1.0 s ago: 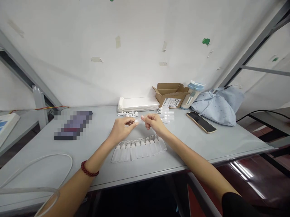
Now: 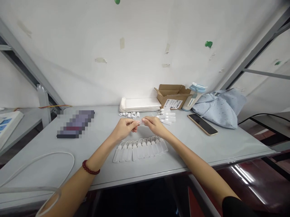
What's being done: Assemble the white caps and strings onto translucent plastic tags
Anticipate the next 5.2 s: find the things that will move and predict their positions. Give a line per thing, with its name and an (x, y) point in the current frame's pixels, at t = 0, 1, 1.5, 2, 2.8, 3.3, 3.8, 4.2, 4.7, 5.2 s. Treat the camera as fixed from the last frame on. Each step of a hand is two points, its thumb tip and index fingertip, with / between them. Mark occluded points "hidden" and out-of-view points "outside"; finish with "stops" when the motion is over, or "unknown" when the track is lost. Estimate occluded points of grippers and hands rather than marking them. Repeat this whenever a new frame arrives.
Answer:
translucent plastic tag: (141, 122) (158, 110) (163, 112) (163, 111) hidden hidden hidden hidden hidden hidden
translucent plastic tag: hidden (123, 135) (123, 135) (123, 135) (123, 135) (128, 134) (135, 134) (136, 132) (136, 130) (137, 127)
small white cap: hidden (124, 114) hidden hidden hidden hidden hidden hidden hidden (136, 122)
left hand: (141, 121)/(137, 130) (124, 117)/(125, 114) (123, 119)/(126, 119) (121, 119)/(124, 118) (122, 126)/(123, 123) (127, 130)/(127, 127) (135, 131)/(133, 127) (136, 127)/(133, 123) (136, 124)/(133, 122) (138, 122)/(135, 121)
right hand: (142, 118)/(146, 126) (156, 110)/(155, 110) (161, 112)/(161, 113) (162, 110)/(160, 110) (139, 132)/(132, 132) (138, 134)/(130, 134) (137, 136)/(133, 136) (137, 135)/(135, 133) (138, 133)/(136, 134) (137, 134)/(135, 134)

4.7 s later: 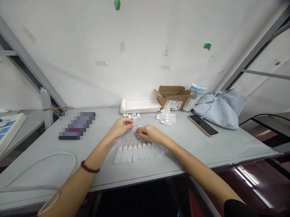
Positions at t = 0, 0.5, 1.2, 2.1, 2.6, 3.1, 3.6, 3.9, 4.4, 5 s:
translucent plastic tag: (137, 131) (137, 128) (138, 129) (139, 128) (138, 126) (139, 123) (139, 123) (139, 124) (138, 125) (141, 123)
right hand: (139, 134)/(136, 135) (137, 135)/(136, 136) (139, 135)/(137, 134) (139, 135)/(137, 134) (139, 133)/(138, 133) (141, 128)/(144, 126) (142, 125)/(144, 125) (141, 125)/(144, 125) (140, 127)/(143, 126) (140, 127)/(146, 125)

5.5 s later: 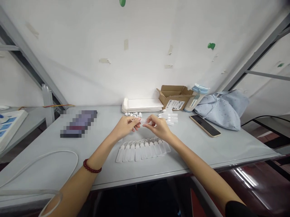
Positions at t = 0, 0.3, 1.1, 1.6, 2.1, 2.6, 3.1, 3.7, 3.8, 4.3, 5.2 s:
left hand: (142, 118)/(140, 126) (143, 123)/(144, 118) (142, 118)/(140, 126) (142, 122)/(143, 120) (143, 120)/(141, 125) (142, 120)/(139, 128) (144, 121)/(143, 126) (145, 123)/(143, 126) (145, 122)/(144, 124) (144, 119)/(142, 127) (142, 118)/(139, 128)
right hand: (143, 124)/(148, 124) (145, 123)/(148, 123) (145, 123)/(148, 123) (144, 124)/(145, 121) (144, 124)/(145, 122) (143, 125)/(145, 122) (146, 121)/(146, 121) (148, 116)/(149, 121) (148, 116)/(149, 121) (147, 117)/(146, 121) (142, 123)/(141, 120)

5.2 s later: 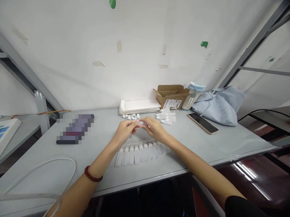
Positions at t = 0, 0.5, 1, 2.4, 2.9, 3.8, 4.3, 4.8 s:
translucent plastic tag: (141, 124) (142, 124) (163, 106) (159, 113) hidden hidden hidden hidden
translucent plastic tag: hidden hidden (119, 140) (119, 140) (119, 140) (128, 126) (139, 126) (142, 125)
left hand: (140, 120)/(137, 130) (140, 122)/(138, 127) (128, 123)/(132, 119) (123, 127)/(126, 125) (122, 120)/(121, 115) (131, 127)/(129, 130) (141, 124)/(139, 125) (129, 130)/(128, 132)
right hand: (140, 125)/(139, 123) (141, 124)/(140, 124) (165, 107)/(163, 103) (157, 114)/(155, 112) (150, 119)/(147, 117) (148, 120)/(146, 119) (139, 131)/(135, 122) (141, 128)/(139, 123)

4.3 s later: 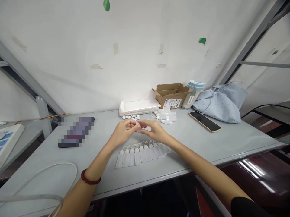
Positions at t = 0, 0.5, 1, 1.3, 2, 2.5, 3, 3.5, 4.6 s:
left hand: (140, 125)/(139, 126) (128, 131)/(128, 134) (136, 125)/(137, 125) (138, 125)/(138, 124) (138, 123)/(137, 124) (139, 125)/(140, 127) (141, 126)/(143, 127) (140, 124)/(140, 127) (129, 123)/(129, 117)
right hand: (138, 132)/(134, 123) (140, 129)/(138, 124) (140, 131)/(136, 128) (140, 130)/(136, 121) (140, 128)/(139, 122) (139, 132)/(141, 125) (140, 132)/(140, 127) (138, 132)/(138, 125) (138, 131)/(137, 124)

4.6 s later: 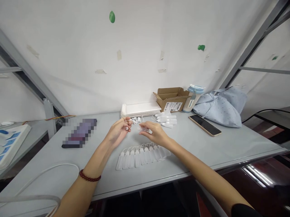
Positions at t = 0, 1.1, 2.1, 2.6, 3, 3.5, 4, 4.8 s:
left hand: (130, 125)/(130, 119) (139, 122)/(139, 124) (139, 126)/(139, 134) (139, 124)/(140, 129) (142, 127)/(140, 133) (142, 127)/(143, 130) (139, 126)/(141, 133) (142, 125)/(143, 134)
right hand: (139, 133)/(138, 126) (139, 130)/(138, 126) (139, 132)/(138, 130) (141, 130)/(139, 123) (141, 132)/(140, 123) (143, 128)/(144, 126) (142, 128)/(141, 125) (145, 122)/(148, 131)

